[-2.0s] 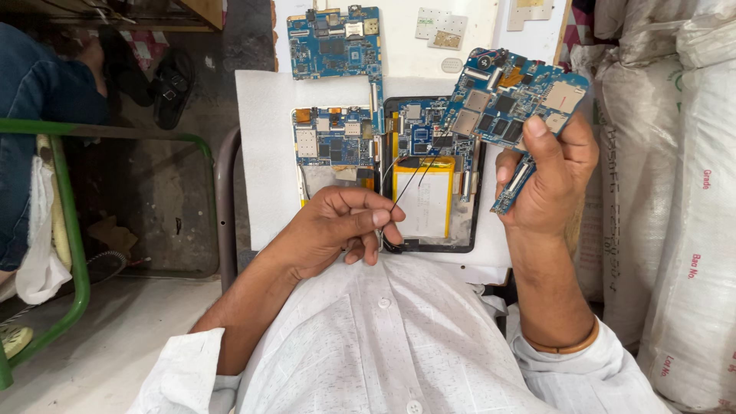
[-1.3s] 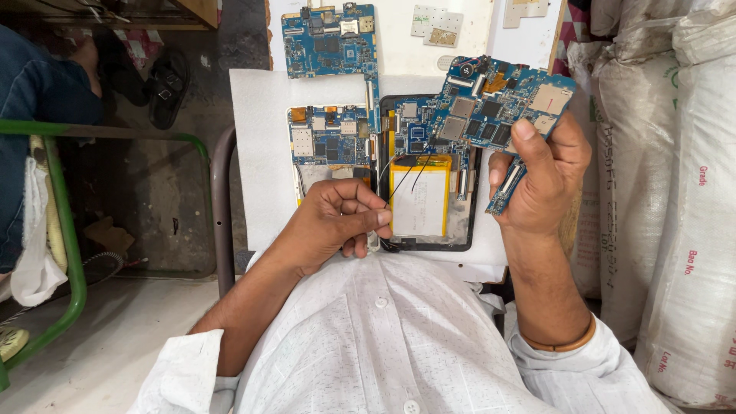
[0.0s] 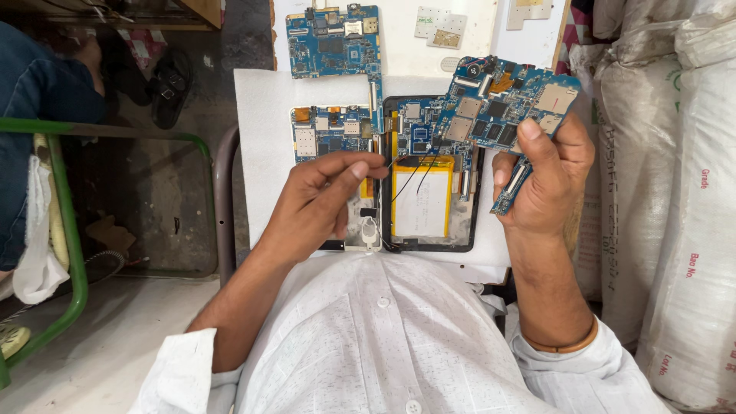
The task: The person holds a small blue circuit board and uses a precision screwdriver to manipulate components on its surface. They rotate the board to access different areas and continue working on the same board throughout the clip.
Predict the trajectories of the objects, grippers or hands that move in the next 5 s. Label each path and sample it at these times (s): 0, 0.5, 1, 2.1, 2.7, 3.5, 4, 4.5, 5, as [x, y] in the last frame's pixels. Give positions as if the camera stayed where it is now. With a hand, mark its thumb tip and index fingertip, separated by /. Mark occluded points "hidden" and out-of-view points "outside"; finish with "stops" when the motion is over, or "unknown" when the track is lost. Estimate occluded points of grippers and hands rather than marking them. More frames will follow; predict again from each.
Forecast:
blue circuit board with wires: [507, 110] [499, 114] [498, 113] [427, 146] [421, 154] [426, 154] [428, 158] [430, 164] [430, 191]
left hand: [360, 166]/[381, 161] [411, 157]/[423, 164] [415, 168]/[425, 161] [381, 175]/[381, 192] [360, 166]/[375, 195] [366, 164]/[380, 190] [371, 171]/[381, 194] [378, 180]/[384, 192] [392, 201]/[395, 200]
right hand: [531, 122]/[525, 109] [521, 127]/[512, 121] [520, 122]/[511, 121] [468, 140]/[444, 143] [458, 149]/[444, 164] [500, 137]/[461, 143] [497, 139]/[461, 144] [486, 144]/[460, 140] [504, 175]/[439, 167]

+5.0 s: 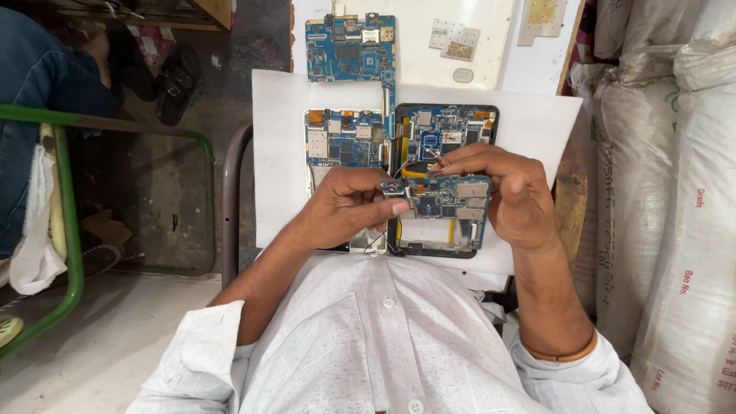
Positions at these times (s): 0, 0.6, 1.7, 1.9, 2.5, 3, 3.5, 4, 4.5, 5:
blue circuit board with wires: [440, 199] [435, 207] [433, 207] [433, 205] [435, 205] [433, 204] [434, 201] [434, 198] [425, 180] [420, 188]
copper precision screwdriver: [446, 164] [440, 173] [442, 159] [447, 160] [446, 152] [443, 155] [443, 152] [448, 146] hidden hidden
left hand: [402, 207]/[404, 207] [406, 216]/[398, 215] [403, 211]/[388, 219] [402, 208]/[389, 217] [402, 208]/[385, 218] [403, 208]/[385, 217] [402, 204]/[387, 215] [399, 202]/[394, 208] [391, 187]/[394, 155] [396, 189]/[402, 150]
right hand: [515, 187]/[451, 176] [454, 196]/[443, 180] [455, 184]/[446, 170] [458, 182]/[451, 169] [462, 179]/[449, 164] [452, 187]/[445, 166] [452, 185]/[445, 163] [468, 174]/[449, 158] [459, 178]/[449, 177] [451, 185]/[439, 175]

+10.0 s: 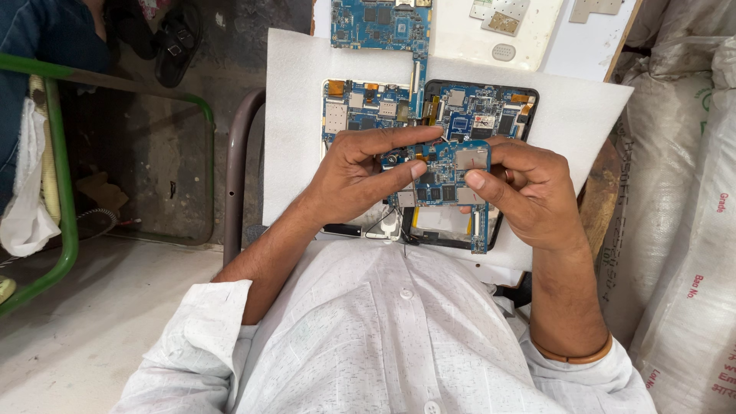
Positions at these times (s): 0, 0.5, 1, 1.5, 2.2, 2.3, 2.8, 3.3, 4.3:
blue circuit board with wires: [442, 176] [441, 173] [440, 174] [438, 176] [440, 170] [443, 164] [453, 151] [447, 157] [445, 161]
left hand: [419, 171]/[433, 138] [419, 172]/[436, 134] [418, 161]/[435, 138] [416, 161]/[431, 138] [413, 157]/[425, 116] [418, 166]/[424, 111] [405, 149]/[416, 111] [398, 138]/[417, 137] [408, 150]/[415, 135]
right hand: [474, 176]/[463, 163] [474, 173]/[465, 168] [471, 175]/[461, 163] [469, 177]/[461, 160] [474, 173]/[465, 162] [477, 169]/[469, 154] [491, 153]/[480, 141] [482, 162]/[474, 147] [477, 168]/[472, 151]

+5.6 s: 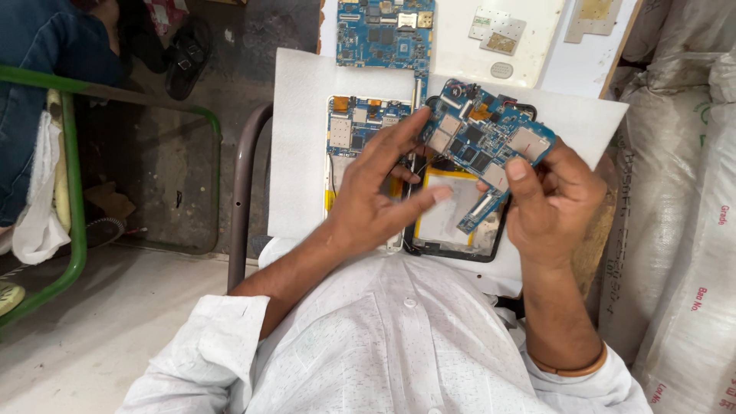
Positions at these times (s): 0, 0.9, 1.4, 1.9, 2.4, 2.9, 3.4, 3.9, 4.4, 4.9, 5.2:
blue circuit board with wires: [483, 138] [393, 164] [451, 171] [443, 175] [440, 179] [436, 186] [430, 192] [431, 188] [446, 173] [442, 160] [439, 158]
copper precision screwdriver: hidden hidden hidden hidden hidden [476, 147] [471, 150] [473, 145] [486, 164] [499, 182] [496, 181]
left hand: [443, 195]/[422, 110] [294, 152]/[440, 185] [393, 174]/[447, 189] [428, 147]/[433, 135] [426, 151]/[425, 151] [420, 158]/[418, 157] [420, 165]/[413, 167] [419, 156]/[418, 159] [397, 128]/[411, 116] [398, 157]/[402, 177] [398, 155]/[406, 170]
right hand: [514, 163]/[509, 146] [493, 173]/[483, 154] [511, 169]/[496, 157] [494, 165]/[483, 162] [488, 167]/[478, 164] [481, 171]/[472, 164] [474, 176]/[467, 168] [479, 173]/[471, 165] [504, 163]/[491, 155] [517, 157]/[492, 143] [508, 156]/[488, 145]

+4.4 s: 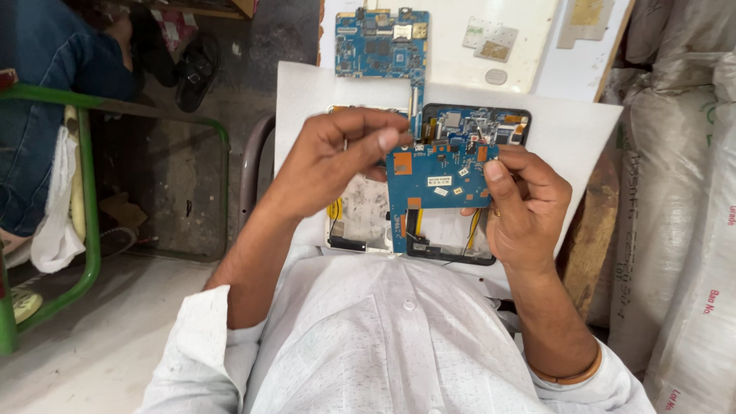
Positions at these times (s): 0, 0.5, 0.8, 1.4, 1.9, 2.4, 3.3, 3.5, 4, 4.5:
blue circuit board with wires: [439, 177] [435, 165] [433, 163] [432, 167] [429, 166] [430, 167] [414, 146] [414, 145] [414, 139] [419, 151]
copper precision screwdriver: [478, 168] [491, 186] [489, 185] [488, 188] [487, 190] [488, 190] [511, 160] [529, 154] [527, 194] [512, 206]
left hand: [388, 135]/[403, 123] [392, 163]/[397, 182] [392, 160]/[401, 175] [392, 168]/[397, 181] [389, 164]/[389, 183] [390, 165]/[391, 183] [373, 151]/[386, 163] [374, 151]/[388, 163] [378, 152]/[395, 147] [399, 176]/[403, 159]
right hand: [495, 167]/[483, 160] [508, 161]/[484, 148] [500, 160]/[480, 150] [497, 162]/[478, 150] [494, 162]/[476, 153] [493, 163]/[477, 153] [519, 162]/[522, 145] [532, 160]/[584, 122] [541, 183]/[525, 165] [492, 196]/[472, 183]

